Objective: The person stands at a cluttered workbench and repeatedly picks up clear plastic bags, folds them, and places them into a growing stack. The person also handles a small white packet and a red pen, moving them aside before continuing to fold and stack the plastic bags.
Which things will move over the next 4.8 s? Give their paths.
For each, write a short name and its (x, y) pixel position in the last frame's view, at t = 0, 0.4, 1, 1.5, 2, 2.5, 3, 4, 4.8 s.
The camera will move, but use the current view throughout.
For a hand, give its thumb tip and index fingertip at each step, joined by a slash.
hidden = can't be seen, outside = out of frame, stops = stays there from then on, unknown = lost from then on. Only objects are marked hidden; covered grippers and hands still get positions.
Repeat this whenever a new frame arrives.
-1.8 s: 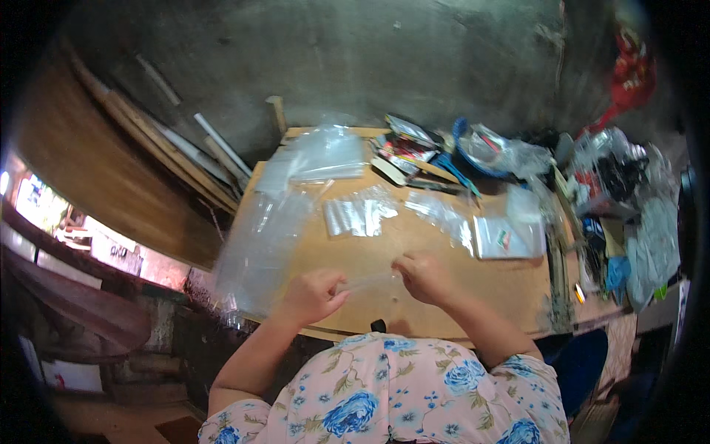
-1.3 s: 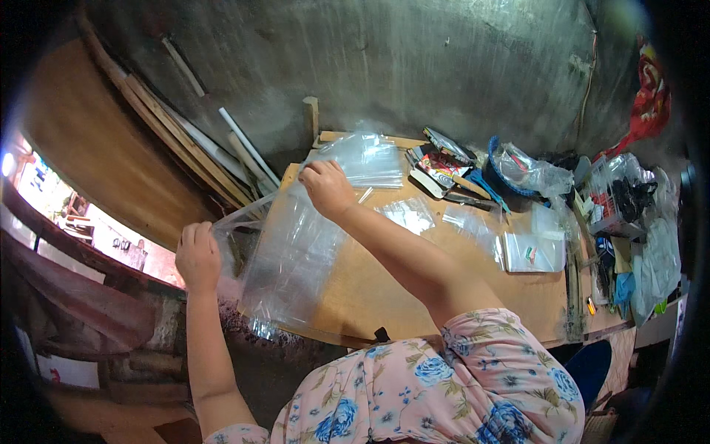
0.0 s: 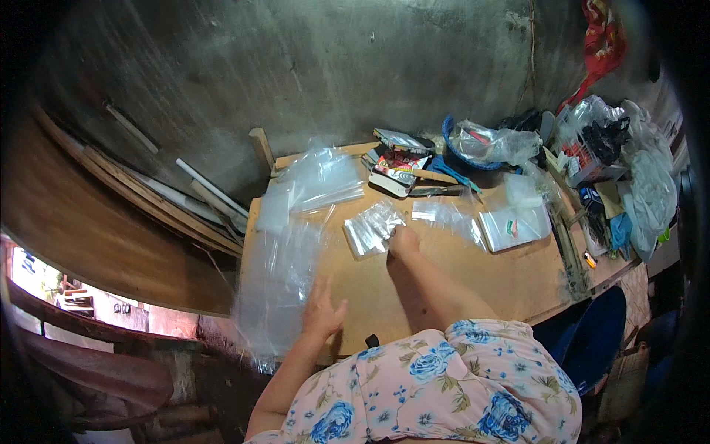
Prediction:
bunch of small clear plastic bags: (373, 229) (350, 266) (397, 258) (356, 229) (365, 225) stops
large clear plastic bag: hidden hidden hidden (526, 210) (470, 237) (431, 254) (434, 258) (427, 304) (435, 291)
left hand: (344, 301)/(326, 277) (348, 267)/(360, 260) (375, 269)/(392, 270) (333, 220)/(329, 219) (449, 269)/(448, 268) (430, 270)/(427, 274) (431, 268)/(427, 266) (402, 289)/(395, 287) (414, 309)/(413, 280)
right hand: (392, 238)/(396, 236) (366, 282)/(362, 257) (410, 276)/(413, 271) (527, 223)/(530, 218) (485, 232)/(488, 225) (447, 257)/(443, 255) (447, 256)/(443, 257) (431, 316)/(440, 331) (460, 293)/(467, 270)

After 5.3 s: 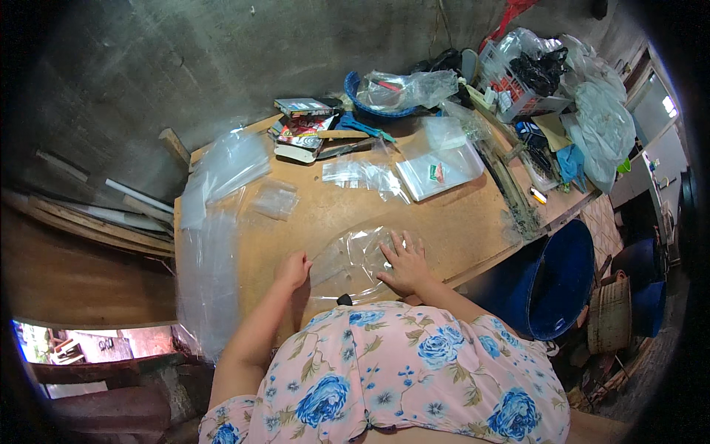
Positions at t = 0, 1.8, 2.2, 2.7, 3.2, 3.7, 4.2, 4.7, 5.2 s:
large clear plastic bag: (351, 262) (337, 237) stops
small clear plastic bag: hidden (382, 219) (384, 240) (370, 237) (378, 238) (380, 239) (384, 237) (381, 237) (374, 237)
small metal blade: hidden hidden hidden hidden hidden hidden (513, 228) (507, 216) (387, 236)
left hand: (307, 263)/(302, 258) (374, 217)/(373, 213) (375, 232)/(369, 238) (354, 249)/(348, 234) (383, 252)/(378, 237) stops
right hand: (381, 275)/(384, 244) (392, 203)/(384, 208) (395, 233)/(395, 229) (396, 236)/(400, 235) (407, 251)/(405, 237) (410, 253)/(407, 237) (505, 230)/(514, 229) (507, 219)/(510, 218) (391, 237)/(391, 235)

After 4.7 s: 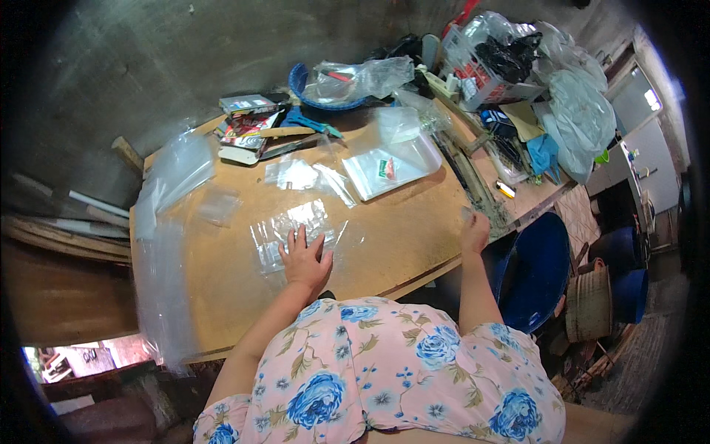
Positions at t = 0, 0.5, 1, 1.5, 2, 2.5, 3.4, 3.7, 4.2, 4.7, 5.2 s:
small clear plastic bag: (325, 241) (318, 242) (317, 242) (302, 252) (218, 279) (196, 294) (182, 291) (181, 290) (179, 283) (176, 277) (201, 279)
small metal blade: (468, 212) (333, 239) (333, 239) (336, 249) (372, 247) (382, 239) (385, 238) (382, 239) (384, 238) (384, 237) (392, 235)
left hand: (329, 254)/(322, 237) (329, 254)/(322, 236) (329, 254)/(322, 236) (322, 255)/(311, 234) (233, 308)/(217, 287) (219, 320)/(202, 297) (209, 316)/(200, 294) (212, 315)/(200, 293) (219, 319)/(209, 294) (184, 285)/(182, 284) (194, 284)/(193, 279)
right hand: (469, 215)/(471, 214) (337, 240)/(338, 237) (339, 240)/(339, 239) (341, 242)/(339, 239) (376, 244)/(374, 242) (386, 239)/(387, 235) (389, 239)/(390, 234) (387, 239)/(388, 235) (388, 238)/(390, 234) (388, 237)/(390, 233) (395, 236)/(397, 234)

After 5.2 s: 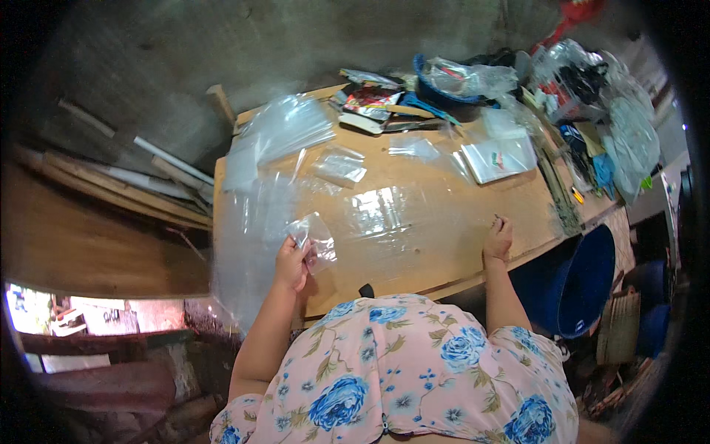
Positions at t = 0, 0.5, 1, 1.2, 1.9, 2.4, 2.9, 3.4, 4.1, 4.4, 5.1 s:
small clear plastic bag: (312, 238) (347, 163) (345, 163) (345, 163) hidden hidden hidden hidden hidden hidden hidden
small metal blade: (496, 219) (518, 223) (511, 223) (508, 224) (512, 224) (431, 152) (410, 211) (394, 234) (385, 239) (371, 240) (330, 244)
narrow clear plastic strip: hidden hidden (454, 171) (458, 169) (415, 159) (420, 174) (351, 240) (333, 247) (344, 241) (338, 243) (311, 248)
left hand: (307, 240)/(306, 235) (372, 171)/(374, 166) (435, 172)/(438, 162) (460, 185)/(461, 172) (406, 155)/(405, 160) (417, 189)/(415, 198) (304, 258)/(274, 252) (286, 276)/(286, 260) (301, 243)/(304, 237) (303, 249)/(306, 243) (307, 262)/(306, 252)
right hand: (499, 219)/(500, 218) (520, 224)/(521, 223) (513, 228)/(514, 228) (512, 230)/(513, 229) (514, 227)/(515, 225) (441, 156)/(438, 153) (414, 214)/(413, 211) (399, 238)/(398, 234) (388, 241)/(388, 237) (374, 243)/(375, 238) (335, 244)/(335, 242)

